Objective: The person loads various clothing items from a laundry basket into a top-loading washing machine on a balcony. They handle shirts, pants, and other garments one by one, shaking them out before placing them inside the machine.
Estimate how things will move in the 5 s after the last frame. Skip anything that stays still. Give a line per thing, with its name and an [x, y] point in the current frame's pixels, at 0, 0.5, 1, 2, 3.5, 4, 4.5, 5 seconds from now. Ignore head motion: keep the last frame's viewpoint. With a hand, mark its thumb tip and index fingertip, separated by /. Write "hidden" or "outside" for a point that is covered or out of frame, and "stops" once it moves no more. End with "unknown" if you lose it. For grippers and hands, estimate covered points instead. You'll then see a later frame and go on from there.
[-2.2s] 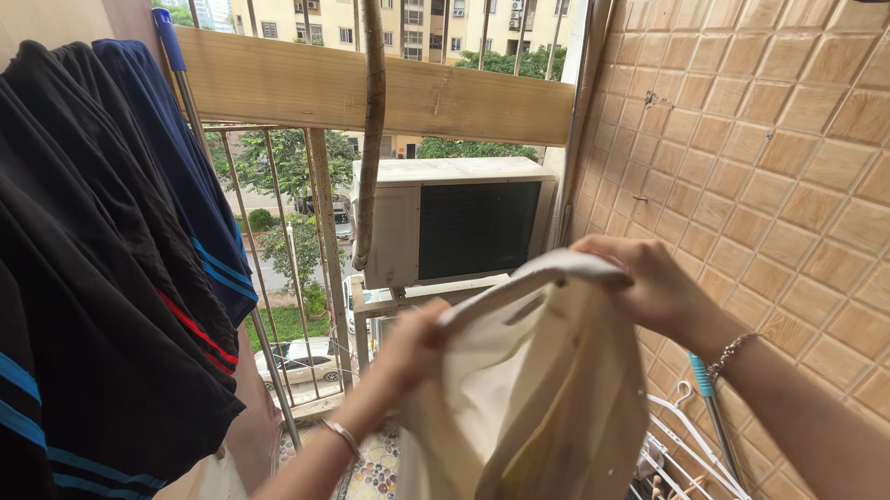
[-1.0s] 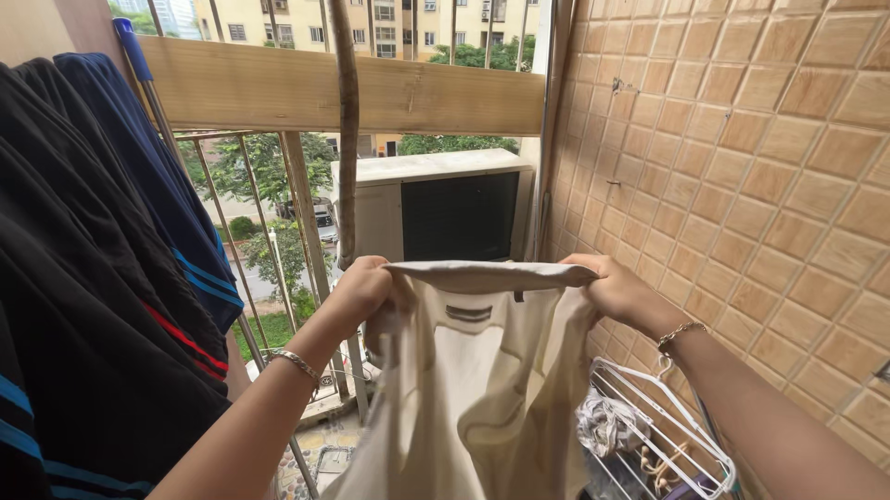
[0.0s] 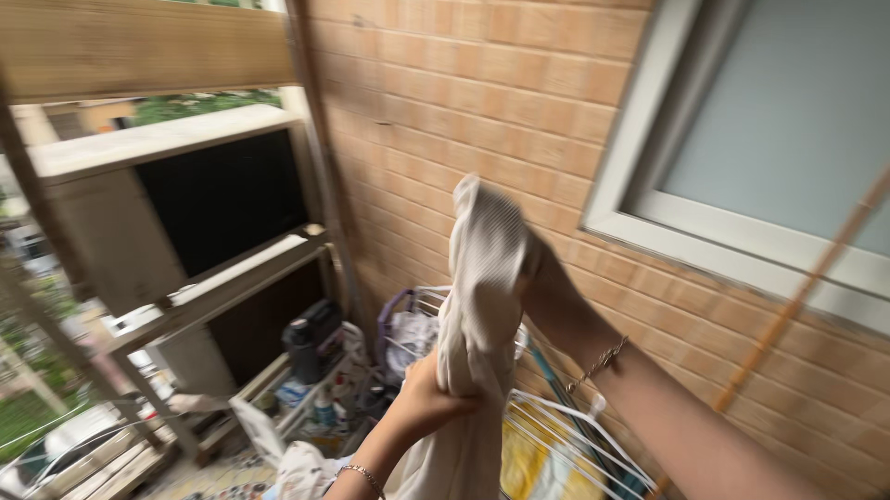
cream collared shirt: [473, 354] [652, 348] outside outside outside hidden hidden hidden
left hand: [479, 405]/[470, 353] [556, 355]/[553, 359] outside outside outside [678, 430]/[678, 417] [358, 483]/[366, 466] outside
right hand: [489, 263]/[476, 229] outside/[871, 253] outside outside outside [857, 491]/[819, 465] [499, 479]/[482, 467] [309, 484]/[303, 481]

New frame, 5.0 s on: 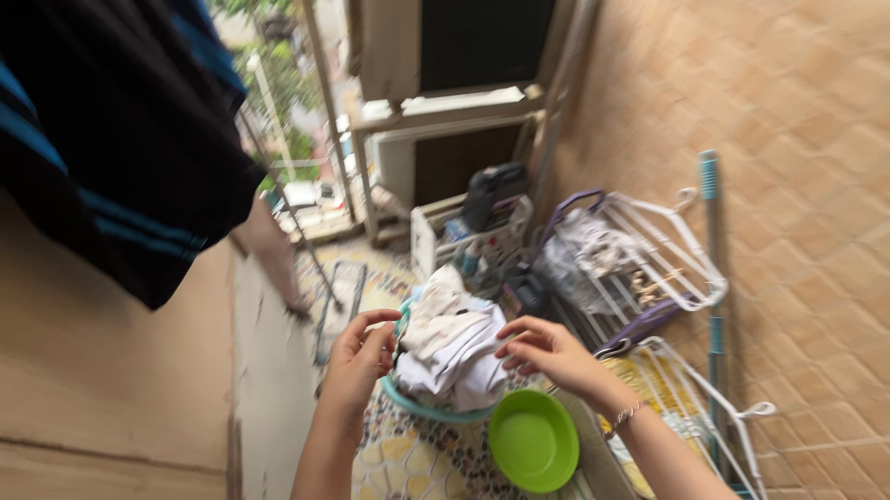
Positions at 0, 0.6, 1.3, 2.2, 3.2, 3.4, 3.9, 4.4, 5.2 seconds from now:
white pinstriped jersey with black collar: [466, 364] [466, 364] [456, 363] [453, 258] [431, 209] [469, 165] [492, 128] [525, 106] [564, 138]
left hand: [391, 326]/[403, 317] [355, 340]/[359, 334] [365, 375]/[364, 369] [446, 285]/[423, 226] [393, 110]/[410, 81] [343, 91]/[344, 63] [314, 62]/[325, 54] [472, 166]/[464, 155] [628, 67]/[610, 81]
right hand: [510, 347]/[500, 341] [462, 331]/[462, 317] [467, 337]/[470, 338] [486, 206]/[481, 225] [492, 236]/[482, 209] [594, 119]/[572, 106] [692, 36]/[671, 38] outside [619, 106]/[621, 60]

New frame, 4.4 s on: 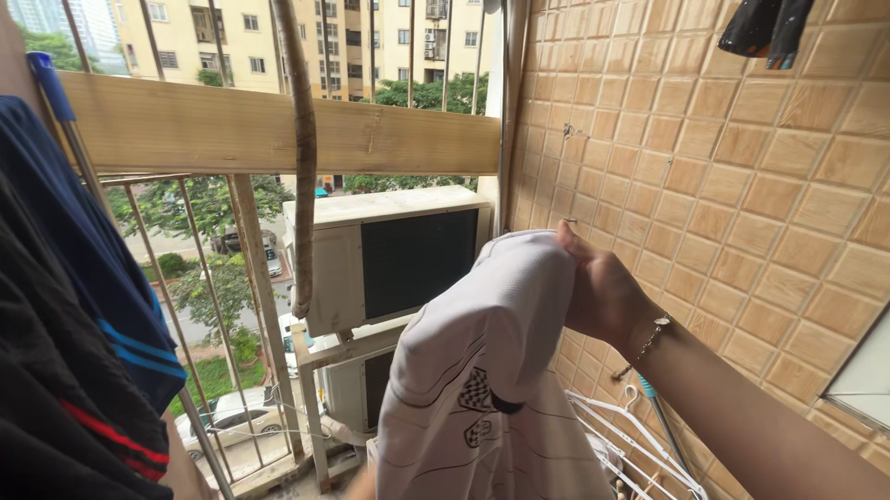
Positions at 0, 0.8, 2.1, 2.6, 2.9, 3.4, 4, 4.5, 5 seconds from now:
white pinstriped jersey with black collar: [480, 382] [522, 418] [453, 314] [467, 424] [501, 440] outside outside hidden hidden
left hand: [435, 410]/[426, 396] [564, 351]/[552, 349] [378, 419]/[362, 409] [355, 332]/[365, 328] [391, 323]/[396, 312] [654, 411]/[678, 338] outside unknown
right hand: [564, 221]/[517, 241] [564, 360]/[555, 315] [590, 420]/[591, 416] [598, 345]/[575, 333] [617, 373]/[626, 364] outside/[868, 453] outside unknown

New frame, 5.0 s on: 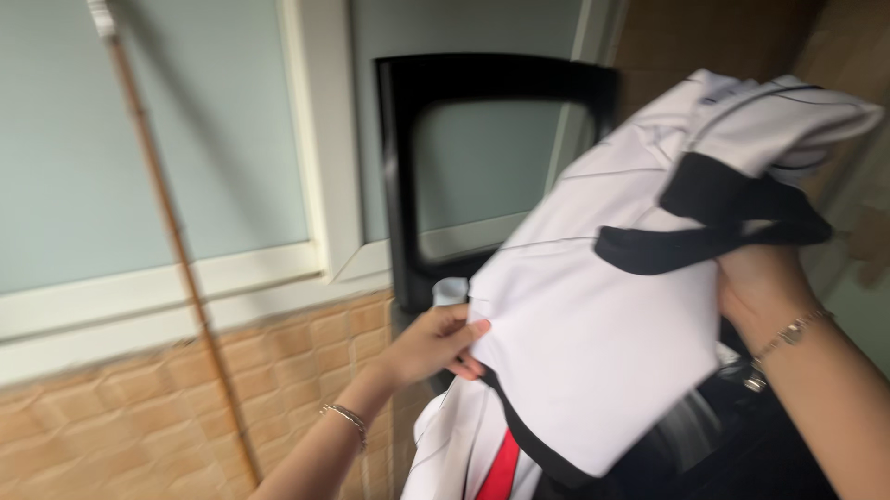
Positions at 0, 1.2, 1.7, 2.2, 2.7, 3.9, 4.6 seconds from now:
white pinstriped jersey with black collar: [612, 299] [509, 407] hidden hidden hidden hidden hidden
left hand: [487, 327]/[494, 338] [472, 314]/[479, 312] [402, 326]/[405, 323] outside unknown
right hand: [728, 229]/[748, 202] [544, 319]/[525, 299] [447, 318]/[425, 326] [330, 453]/[302, 478] outside outside outside

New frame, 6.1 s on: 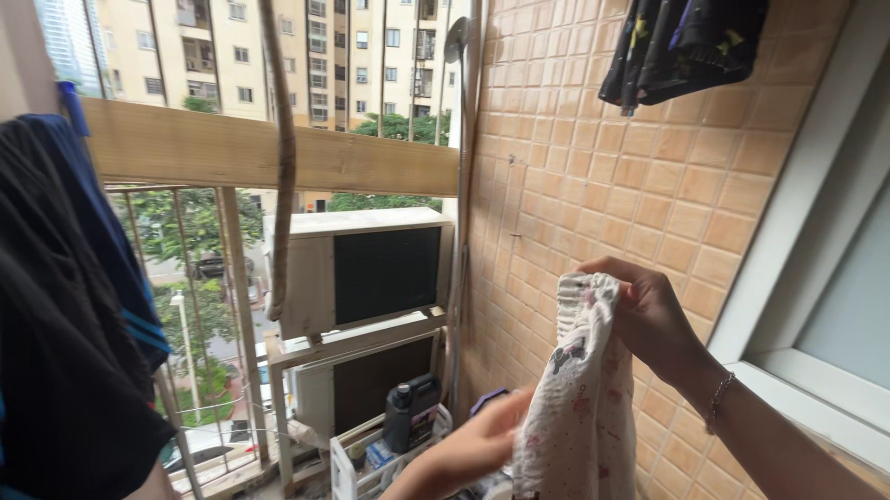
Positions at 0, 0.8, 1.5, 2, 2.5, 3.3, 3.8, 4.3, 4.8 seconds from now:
white animal-print pants: [577, 396] [459, 454] [464, 423] [438, 427] [424, 430] outside outside outside outside
left hand: [553, 429]/[571, 398] [428, 371]/[433, 365] [364, 346]/[360, 351] [421, 306]/[426, 314] [423, 311]/[415, 291] outside/[433, 416] outside/[619, 472] outside/[853, 494] outside
right hand: [584, 298]/[572, 282] [604, 485]/[588, 460] [584, 311]/[566, 297] [500, 299]/[487, 306] [447, 372]/[467, 308] [502, 412]/[493, 423] [750, 472]/[723, 463] outside unknown

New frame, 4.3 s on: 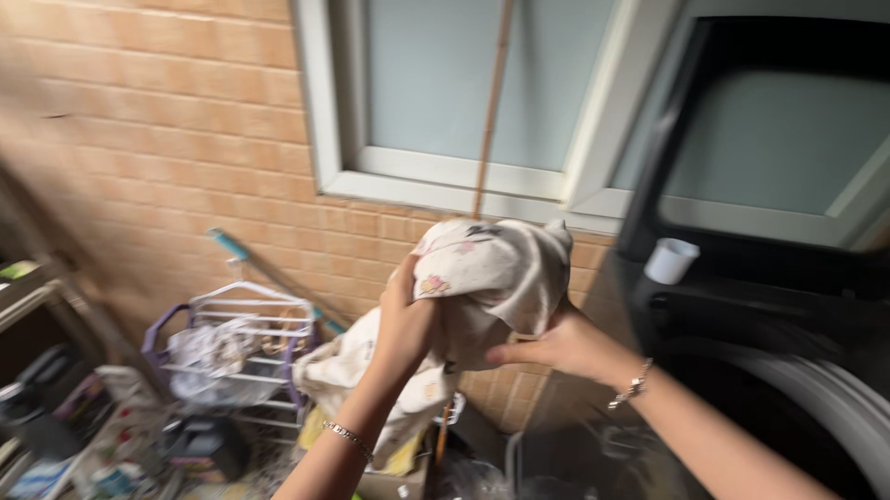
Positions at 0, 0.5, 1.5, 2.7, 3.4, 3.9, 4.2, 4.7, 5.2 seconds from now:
white animal-print pants: [459, 312] [684, 293] [779, 416] hidden hidden hidden hidden hidden hidden
left hand: [429, 286]/[432, 253] [707, 299]/[693, 248] [674, 289]/[669, 290] unknown
right hand: [494, 355]/[503, 282] [713, 278]/[766, 223] [750, 306]/[744, 258] outside outside outside unknown

